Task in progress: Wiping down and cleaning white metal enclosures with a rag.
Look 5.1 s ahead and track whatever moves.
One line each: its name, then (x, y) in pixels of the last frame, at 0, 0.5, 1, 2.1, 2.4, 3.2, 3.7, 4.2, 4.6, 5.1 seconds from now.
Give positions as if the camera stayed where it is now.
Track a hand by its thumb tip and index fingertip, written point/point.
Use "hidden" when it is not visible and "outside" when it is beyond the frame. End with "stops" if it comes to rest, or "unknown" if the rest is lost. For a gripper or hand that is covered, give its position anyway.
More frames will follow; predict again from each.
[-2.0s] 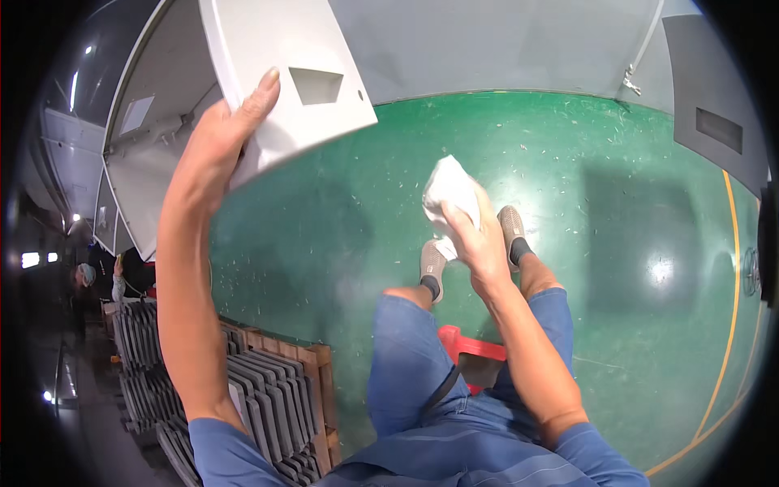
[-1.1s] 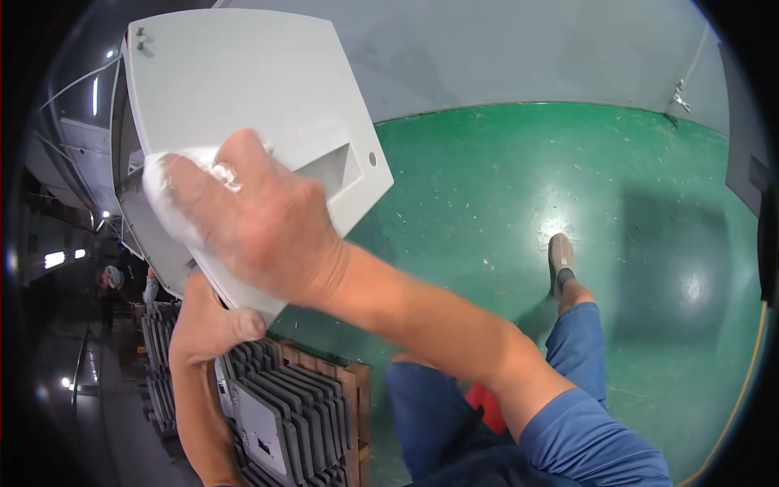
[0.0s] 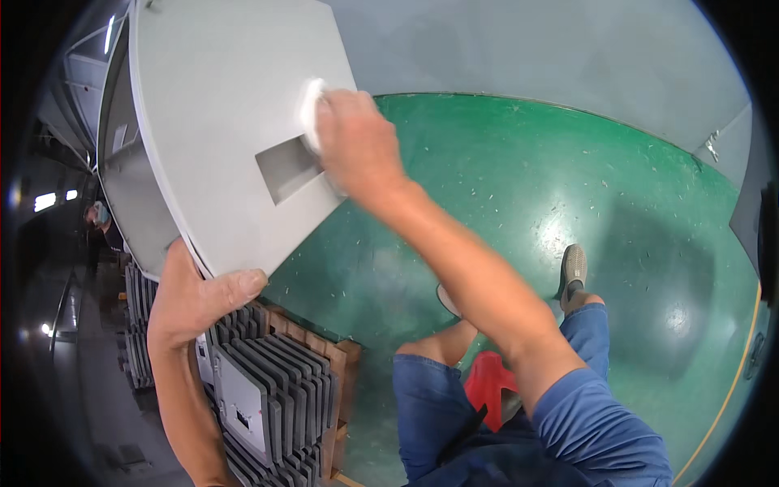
white rag: (313, 116) (347, 130) (317, 136) (545, 366) (574, 373) (570, 414) (578, 420) (601, 438) hidden (611, 369)
white metal enclosure: (219, 128) (236, 120) (226, 151) (206, 132) (188, 133) hidden hidden hidden hidden hidden
white metal enclosure: (755, 201) (755, 201) (755, 201) (755, 201) (755, 201) hidden (754, 188) (742, 187) (711, 162) (687, 163)
left hand: (263, 277)/(245, 236) (264, 242)/(252, 203) (236, 258)/(231, 217) (191, 176)/(187, 164) (183, 177)/(167, 163) (745, 325)/(757, 310) unknown
right hand: (323, 116)/(328, 103) (360, 129)/(350, 118) (366, 159)/(330, 129) (548, 390)/(544, 351) (577, 399)/(577, 361) (580, 408)/(566, 407) (594, 419)/(583, 406) (609, 441)/(613, 419) unknown

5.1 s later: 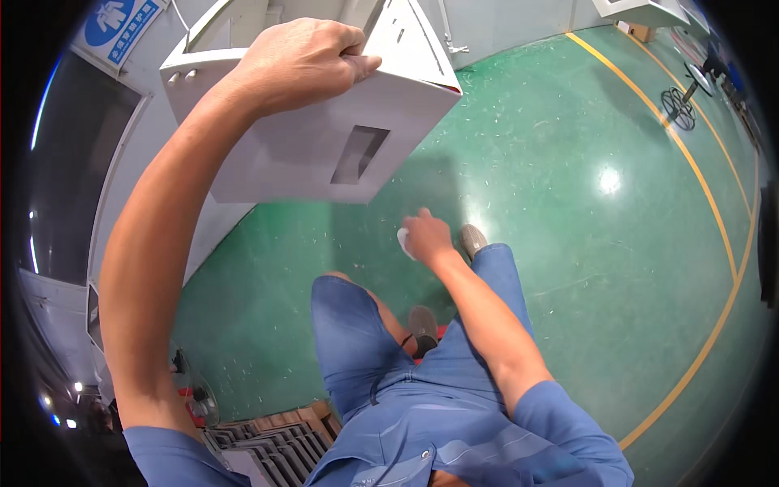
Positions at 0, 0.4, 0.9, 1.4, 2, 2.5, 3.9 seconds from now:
white rag: (405, 242) (387, 243) (361, 244) (394, 213) (449, 245) (334, 224) (326, 234)
white metal enclosure: (316, 103) (321, 113) (322, 130) (354, 119) (324, 147) (299, 172) (291, 175)
left hand: (372, 59)/(331, 64) (393, 61)/(351, 65) (366, 65)/(340, 67) (403, 58)/(378, 48) (329, 89)/(312, 94) (296, 108)/(285, 102) (250, 130)/(227, 150)
right hand: (410, 230)/(405, 221) (415, 141)/(419, 99) (375, 254)/(367, 246) (380, 234)/(378, 227) (420, 268)/(408, 256) (335, 242)/(338, 216) (339, 252)/(321, 245)

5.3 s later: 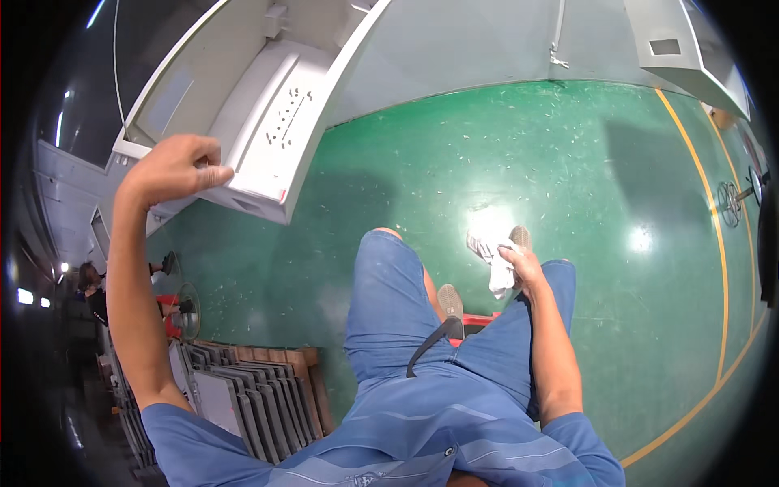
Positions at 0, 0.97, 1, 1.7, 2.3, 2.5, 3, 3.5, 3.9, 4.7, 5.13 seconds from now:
white rag: (493, 256) (499, 256) (500, 254) (357, 91) (380, 173) (373, 83) (324, 78) (277, 69) (335, 142) (311, 202) (342, 203)
white metal enclosure: (250, 103) (231, 88) (237, 84) (289, 38) (300, 45) (283, 46) (266, 56) (245, 68) (246, 71) (234, 89) (198, 117)
left hand: (225, 173)/(204, 170) (340, 18)/(320, 30) (342, 17)/(324, 31) (308, 54)/(327, 75) (298, 138)/(289, 142) (289, 144)/(284, 146) (276, 150)/(276, 151) (260, 150)/(262, 151) (251, 155)/(253, 156) (231, 170)/(232, 168) (219, 137)/(216, 133)
right hand: (503, 250)/(498, 248) (509, 247)/(505, 239) (510, 245)/(505, 237) (375, 132)/(378, 87) (394, 161)/(394, 147) (373, 102)/(376, 82) (327, 106)/(319, 78) (301, 98)/(295, 68) (337, 128)/(334, 115) (315, 199)/(300, 186) (365, 203)/(345, 188)

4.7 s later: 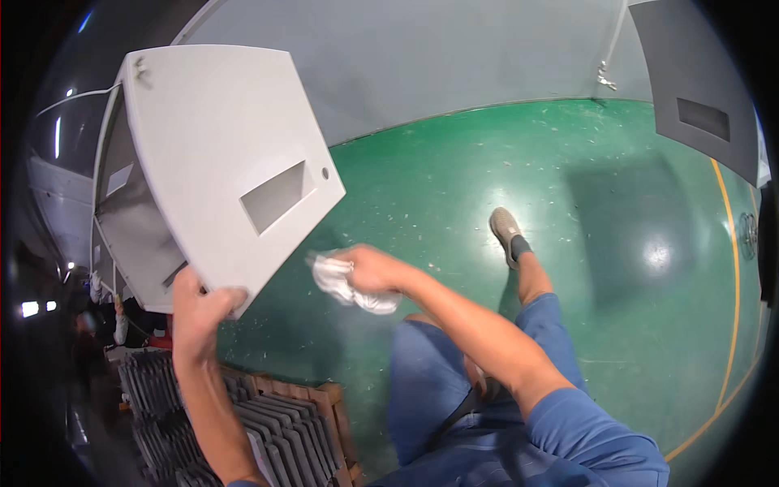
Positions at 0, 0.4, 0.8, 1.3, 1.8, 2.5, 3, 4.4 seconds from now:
white rag: (341, 280) (397, 327) (592, 264) (562, 317) (542, 326) (560, 317) (694, 185) (619, 264)
white metal enclosure: (207, 177) (169, 192) (152, 228) (168, 224) stops
white metal enclosure: (700, 91) (700, 91) (700, 91) (700, 91) (700, 91) (684, 100) (685, 103) (673, 210)
left hand: (232, 295)/(233, 279) (208, 205)/(205, 191) (251, 235)/(240, 211) (565, 311)/(560, 301) (533, 317)/(530, 308) (725, 169)/(715, 144) (723, 169)/(710, 149) (750, 255)/(742, 241)
right hand: (347, 279)/(324, 256) (431, 333)/(397, 299) (609, 273)/(595, 245) (582, 329)/(569, 304) (554, 342)/(546, 321) (569, 322)/(562, 309) (686, 234)/(707, 206) (630, 256)/(634, 229)

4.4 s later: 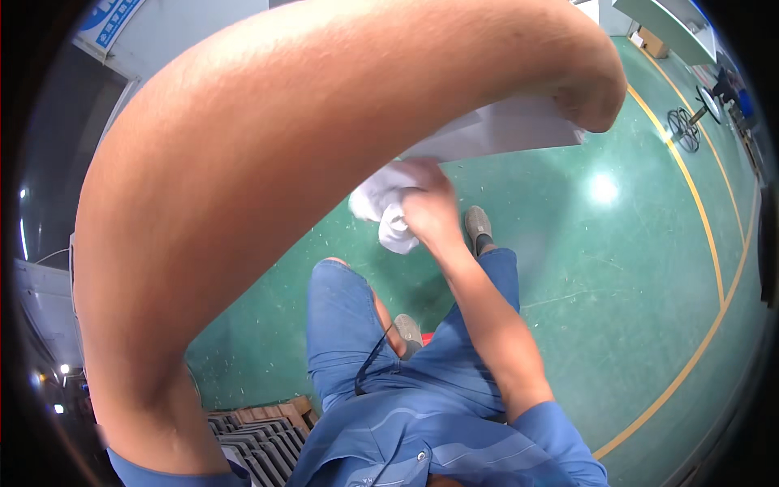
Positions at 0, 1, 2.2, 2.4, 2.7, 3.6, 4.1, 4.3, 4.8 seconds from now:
white rag: (387, 201) hidden (393, 185) (366, 259) (344, 268) (366, 225) (345, 217) (368, 225) (428, 283)
white metal enclosure: (499, 128) (526, 122) (437, 143) (376, 112) (351, 111) (329, 133) (301, 147) (280, 151) (248, 152)
left hand: (535, 108)/(514, 102) (531, 112)/(518, 106) (494, 113)/(486, 107) (477, 119)/(473, 113) (491, 113)/(488, 107) (454, 116)/(451, 110) (403, 116)/(406, 115) (393, 117)/(396, 116) (344, 148)/(328, 154)
right hand: (399, 189)/(393, 165) (437, 179)/(469, 133) (372, 205)/(378, 164) (362, 197)/(375, 166) (361, 192)/(370, 157) (325, 235)/(319, 227) (363, 236)/(341, 221) (381, 240)/(378, 232) (439, 283)/(436, 270)

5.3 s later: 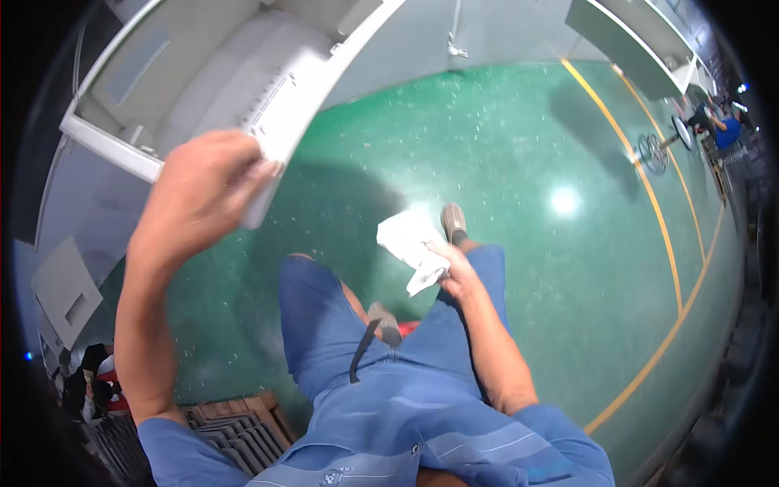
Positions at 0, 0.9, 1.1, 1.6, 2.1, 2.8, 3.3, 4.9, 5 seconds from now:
white rag: (411, 243) (417, 243) (413, 193) (342, 201) (226, 66) (200, 78) (322, 158) (296, 190) (272, 177)
white metal enclosure: (225, 85) (234, 92) (233, 85) (277, 76) (265, 63) (216, 83) (187, 108) (144, 161) (138, 172)
left hand: (266, 159)/(248, 165) (324, 115)/(303, 84) (316, 73)/(306, 74) (294, 152)/(274, 135) (189, 181)/(227, 161) (239, 206)/(215, 166) (217, 208)/(200, 178) (172, 274)/(156, 233) (170, 280)/(154, 239)
right hand: (428, 245)/(419, 242) (429, 237)/(425, 224) (418, 203)/(429, 167) (350, 197)/(351, 174) (234, 156)/(247, 89) (200, 127)/(208, 87) (333, 134)/(325, 137) (301, 159)/(305, 158) (280, 146)/(284, 143)

